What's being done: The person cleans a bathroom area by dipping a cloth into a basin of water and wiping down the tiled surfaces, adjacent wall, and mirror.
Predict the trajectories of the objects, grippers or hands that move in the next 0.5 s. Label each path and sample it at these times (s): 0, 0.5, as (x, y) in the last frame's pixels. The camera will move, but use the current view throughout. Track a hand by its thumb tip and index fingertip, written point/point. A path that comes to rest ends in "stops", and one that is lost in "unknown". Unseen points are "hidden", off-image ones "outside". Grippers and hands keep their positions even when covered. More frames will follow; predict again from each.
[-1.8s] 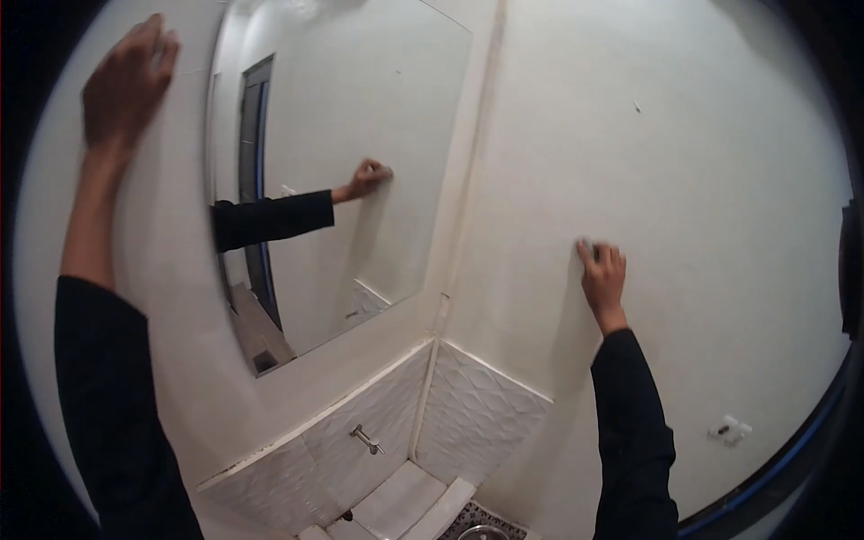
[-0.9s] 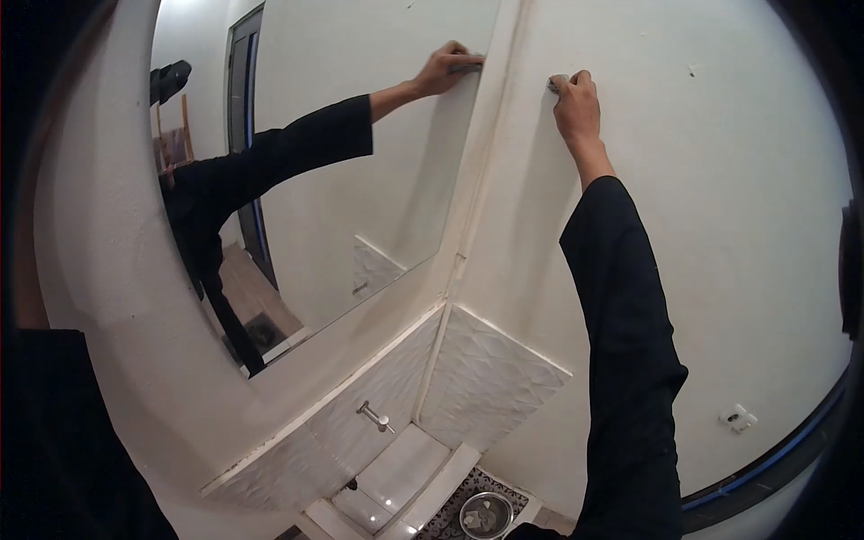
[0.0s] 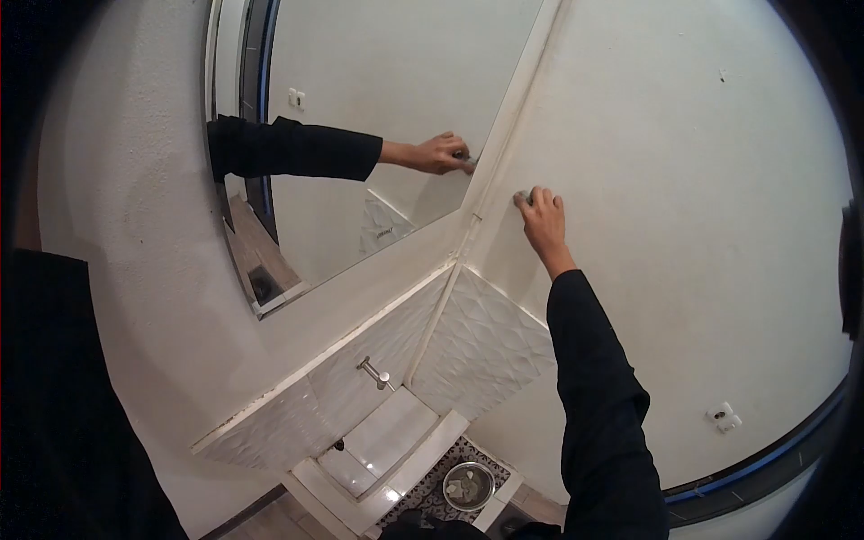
small grey cloth: (522, 198) (493, 227)
left hand: (461, 169)/(469, 168) (449, 211)/(454, 209)
right hand: (525, 209)/(518, 198) (499, 238)/(490, 225)

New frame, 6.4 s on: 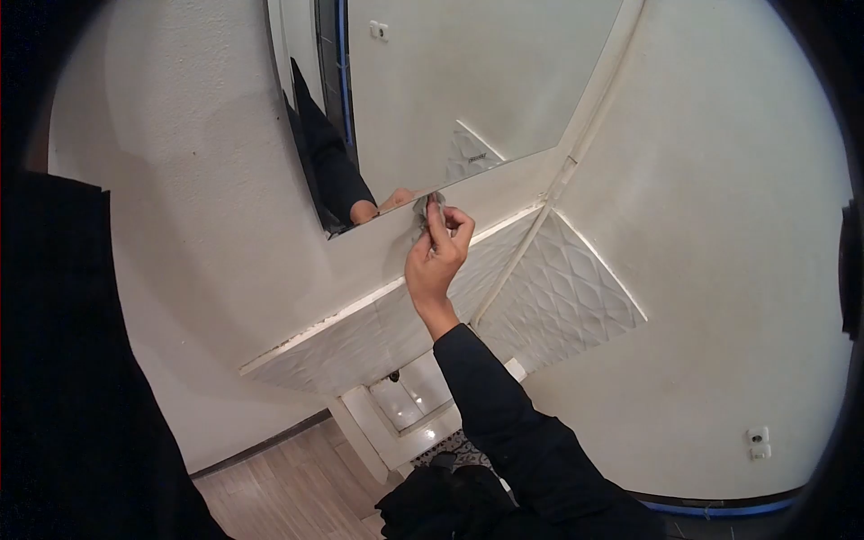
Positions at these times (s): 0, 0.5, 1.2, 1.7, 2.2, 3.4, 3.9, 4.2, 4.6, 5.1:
small grey cloth: hidden hidden (506, 176) (553, 155) (531, 179) hidden hidden hidden (485, 220) (514, 215)

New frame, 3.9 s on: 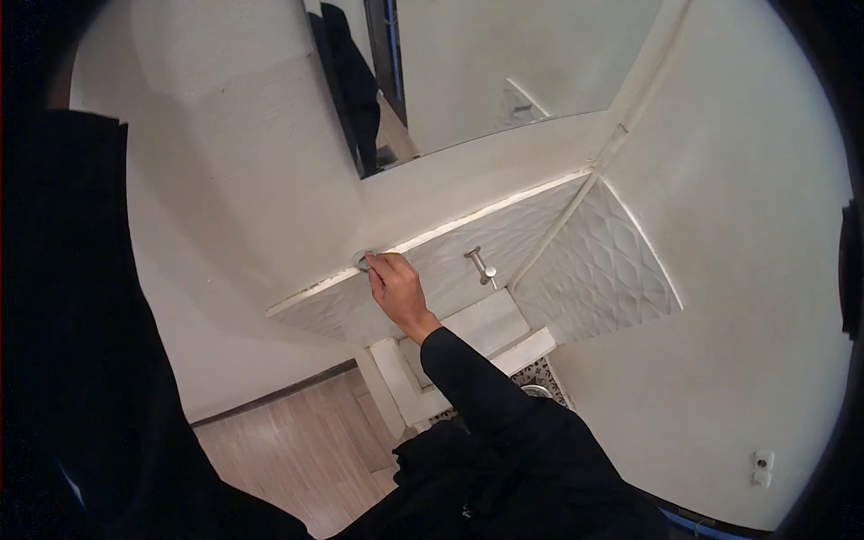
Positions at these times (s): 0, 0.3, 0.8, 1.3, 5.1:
small grey cloth: hidden hidden (530, 179) (560, 178) hidden

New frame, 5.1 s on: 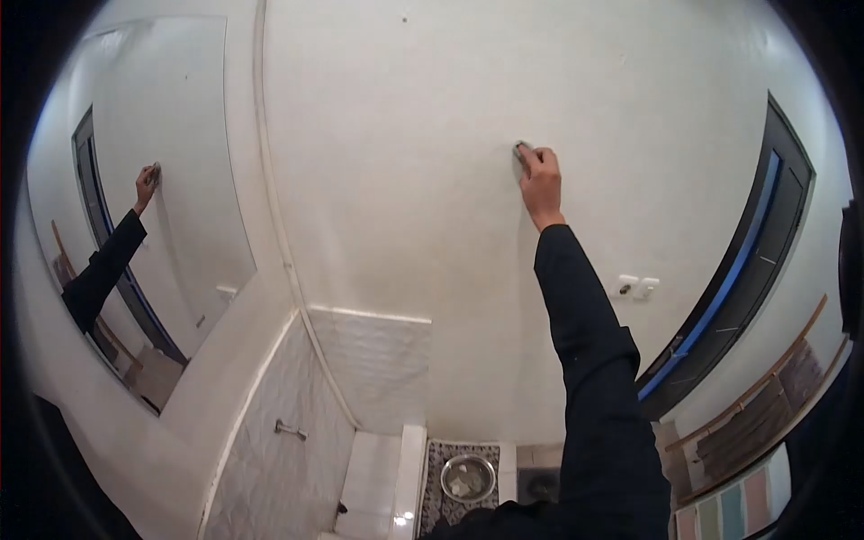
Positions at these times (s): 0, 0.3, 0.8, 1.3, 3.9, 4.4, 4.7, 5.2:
small grey cloth: (522, 150) (536, 119) (529, 172) (518, 162) hidden (582, 436) (637, 449) (635, 504)
right hand: (528, 163)/(520, 149) (540, 130)/(534, 117) (537, 183)/(526, 175) (525, 174)/(516, 164) unknown

